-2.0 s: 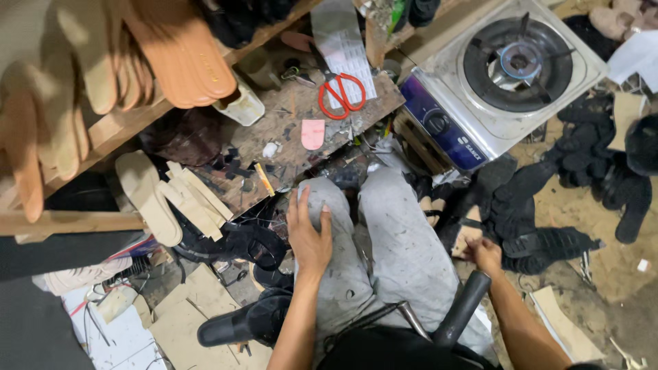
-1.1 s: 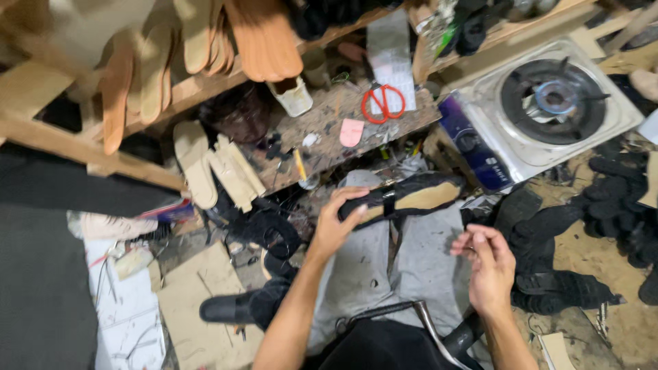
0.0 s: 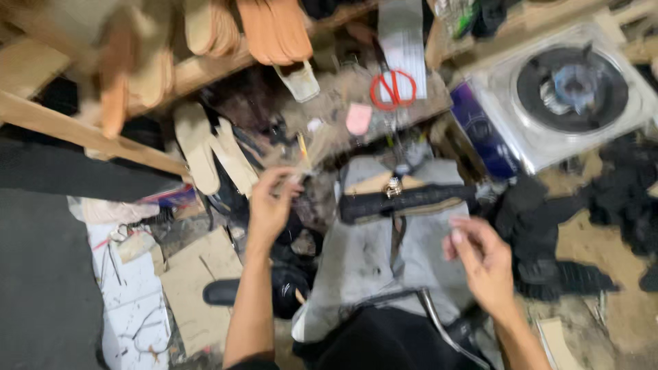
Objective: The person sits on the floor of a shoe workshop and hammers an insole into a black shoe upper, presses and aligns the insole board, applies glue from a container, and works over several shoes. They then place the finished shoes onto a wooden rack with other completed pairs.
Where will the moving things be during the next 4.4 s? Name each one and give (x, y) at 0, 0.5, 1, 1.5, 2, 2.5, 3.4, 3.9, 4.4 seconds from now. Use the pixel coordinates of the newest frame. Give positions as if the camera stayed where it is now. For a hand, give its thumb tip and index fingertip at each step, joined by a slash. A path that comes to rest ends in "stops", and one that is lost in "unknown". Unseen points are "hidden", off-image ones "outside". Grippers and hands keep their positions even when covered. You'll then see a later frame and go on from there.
black buckled shoe on a last: (406, 199) (401, 206) (403, 178) (407, 182) (410, 186) (406, 190) (406, 183) (400, 180) (403, 176)
black-handled cobbler's hammer: (463, 331) (463, 331) (463, 331) (463, 331) (463, 331) (463, 331) (452, 268) (459, 222) (437, 240)
beige insole board strip: (308, 159) (543, 99) (614, 58) (621, 71) (535, 92) (406, 192) (407, 179) (401, 178) (401, 172)
left hand: (291, 184)/(291, 174) (361, 228)/(353, 193) (358, 159)/(356, 152) (363, 164)/(360, 158) (365, 175)/(358, 165) (341, 182)/(356, 174) (362, 172)/(355, 162) (358, 170)/(352, 157) (332, 166)/(349, 158)
right hand: (456, 236)/(451, 224) (589, 137)/(586, 139) (614, 82)/(622, 82) (624, 94)/(633, 94) (572, 139)/(574, 137) (460, 192)/(458, 187) (446, 295)/(450, 260) (428, 229)/(425, 226) (397, 222)/(399, 213)

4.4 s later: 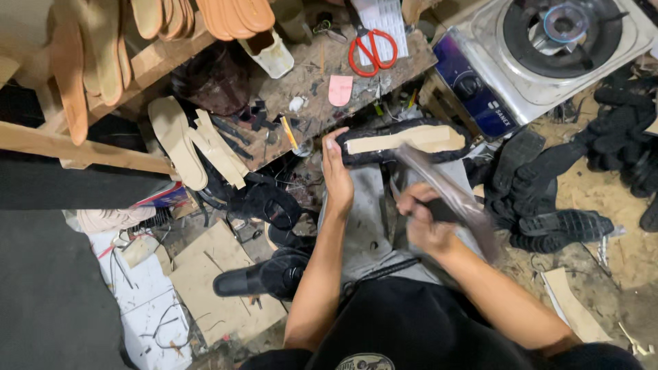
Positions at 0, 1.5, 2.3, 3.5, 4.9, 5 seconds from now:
black buckled shoe on a last: (403, 143) (396, 142) (395, 166) (336, 39) hidden hidden
black-handled cobbler's hammer: (444, 203) (475, 164) (467, 243) (477, 260) stops
beige insole board strip: (401, 139) (394, 138) (397, 178) hidden hidden hidden
left hand: (329, 143)/(346, 133) (346, 135)/(342, 125) (342, 158)/(340, 148) (315, 87)/(293, 57) (362, 122)/(354, 100) (360, 137)/(349, 115)
right hand: (404, 191)/(405, 181) (461, 179)/(467, 184) (481, 230)/(482, 240) (417, 197)/(427, 204) (525, 190)/(526, 188) (501, 197)/(519, 196)

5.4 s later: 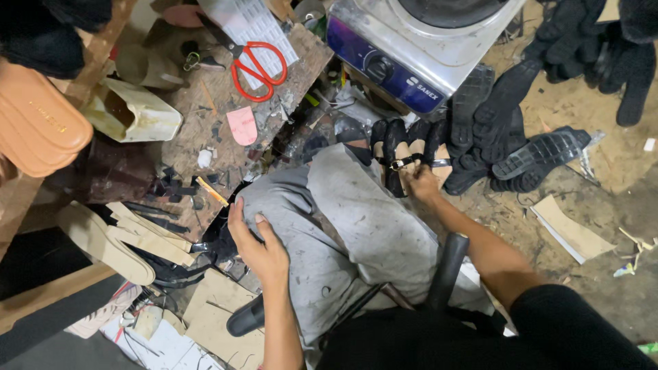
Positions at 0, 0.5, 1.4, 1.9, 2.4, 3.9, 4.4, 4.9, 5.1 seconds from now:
black buckled shoe on a last: (400, 157) (426, 177) (317, 323) (282, 331) (246, 340) (286, 353) outside outside outside
beige insole board strip: hidden hidden hidden hidden hidden hidden hidden (138, 294) (138, 278)
left hand: (258, 217)/(240, 199) (254, 246)/(230, 231) (264, 320)/(260, 307) (279, 307)/(262, 292) (266, 313)/(247, 300) (268, 278)/(266, 272) (274, 291)/(266, 281) (176, 290)/(169, 293) (171, 279)/(157, 283)
right hand: (401, 167)/(414, 166) (433, 189)/(438, 189) (420, 210)/(407, 198) (158, 184)/(120, 141) (112, 174)/(102, 127) (347, 299)/(296, 294) (375, 281)/(335, 260) (433, 284)/(412, 277) (424, 291)/(405, 282)

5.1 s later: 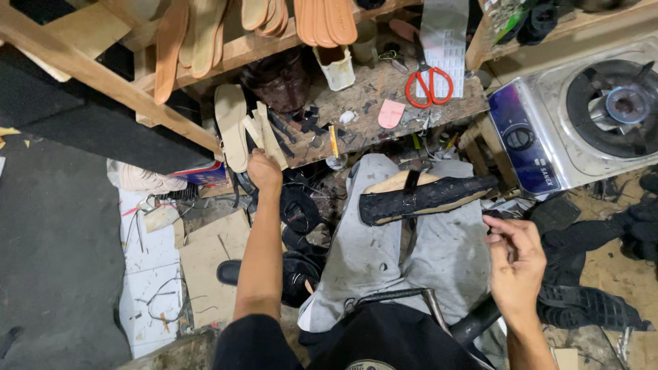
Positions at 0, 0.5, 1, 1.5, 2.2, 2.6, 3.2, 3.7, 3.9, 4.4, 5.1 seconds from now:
black buckled shoe on a last: (425, 196) (425, 196) (425, 196) (439, 181) (430, 174) (428, 178) (432, 176) (436, 178) (434, 176) (435, 177) (440, 177)
black-handled cobbler's hammer: (471, 323) (471, 323) (471, 323) (471, 323) (471, 323) (470, 284) (516, 234) (489, 251) (452, 215) (505, 233) (523, 214)
beige insole board strip: (255, 136) (244, 133) (432, 185) (444, 179) (433, 178) stops
left hand: (271, 154)/(261, 149) (251, 149)/(249, 141) (383, 225)/(373, 192) (372, 163)/(386, 161) (388, 173)/(378, 159) (387, 171)/(377, 158) (388, 173)/(380, 160) (362, 169)/(381, 165) (358, 166)/(378, 161) (384, 174)/(378, 163) (383, 171)/(381, 161)
right hand: (495, 237)/(487, 220) (468, 227)/(459, 211) (475, 198)/(479, 181) (488, 184)/(489, 172) (501, 274)/(508, 236) (481, 304)/(482, 269) (460, 237)/(465, 225) (429, 236)/(433, 223) (424, 226)/(426, 221) (481, 230)/(480, 232) (506, 225)/(504, 234)

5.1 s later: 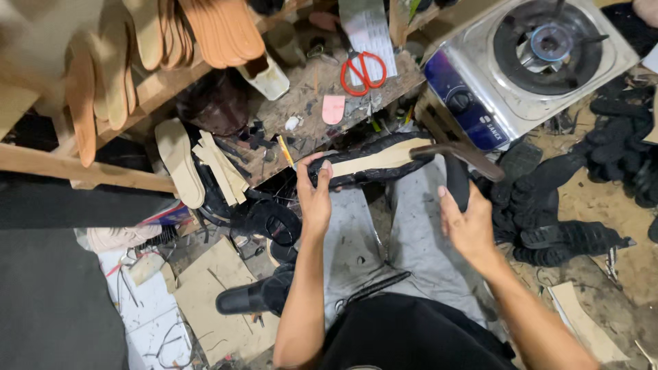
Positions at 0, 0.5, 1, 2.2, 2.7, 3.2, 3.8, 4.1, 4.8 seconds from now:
black buckled shoe on a last: (372, 161) (385, 167) (393, 163) outside hidden hidden hidden hidden hidden
black buckled shoe on a last: hidden hidden hidden hidden (427, 170) (427, 170) (431, 175) (454, 192) (382, 185)
black-handled cobbler's hammer: (458, 175) (374, 194) (461, 283) hidden (456, 283) stops
beige insole board strip: (375, 160) (397, 164) (390, 162) hidden hidden hidden hidden hidden hidden
left hand: (329, 166)/(325, 157) (312, 167)/(331, 160) (331, 169)/(341, 165) (316, 177)/(310, 168) (316, 188)/(310, 178) (320, 187)/(314, 178) (321, 187)/(315, 177) (322, 196)/(315, 184) (326, 196)/(321, 178)
right hand: (450, 188)/(452, 196) (371, 217)/(381, 204) (467, 247)/(470, 228) outside (447, 190)/(449, 191) (457, 204)/(460, 203) (422, 186)/(437, 194) (458, 218)/(468, 211) (492, 153)/(495, 136)

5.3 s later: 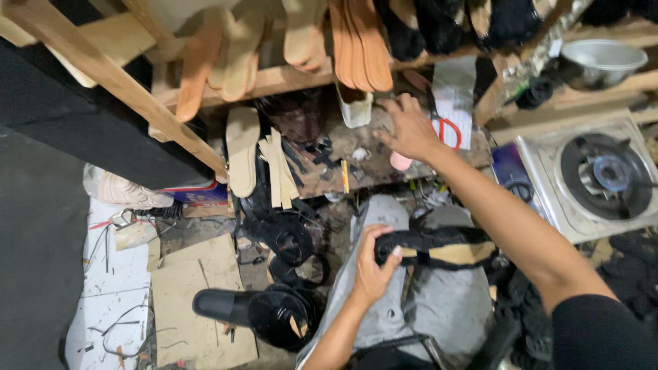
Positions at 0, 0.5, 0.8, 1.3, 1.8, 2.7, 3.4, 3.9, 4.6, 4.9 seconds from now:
black buckled shoe on a last: (440, 249) (421, 232) (428, 239) (423, 237) (444, 244) (447, 254) (444, 262) (447, 255) (451, 232) (450, 235)
beige insole board strip: hidden hidden hidden hidden hidden hidden (371, 237) (552, 202) (652, 164) (651, 168)
left hand: (399, 251)/(389, 230) (391, 241)/(381, 222) (395, 245)/(385, 225) (393, 232)/(386, 217) (404, 233)/(398, 219) (350, 220)/(351, 213) (357, 242)/(366, 234) (399, 266)/(394, 242) (405, 227)/(401, 209) (403, 229)/(399, 211)
right hand: (376, 136)/(381, 100) (337, 115)/(351, 87) (348, 124)/(356, 96) (452, 202)/(452, 182) (434, 275)/(437, 247) (472, 280)/(474, 262) (480, 288)/(490, 257) (607, 242)/(614, 241) (650, 188)/(653, 188) (650, 194)/(652, 194)

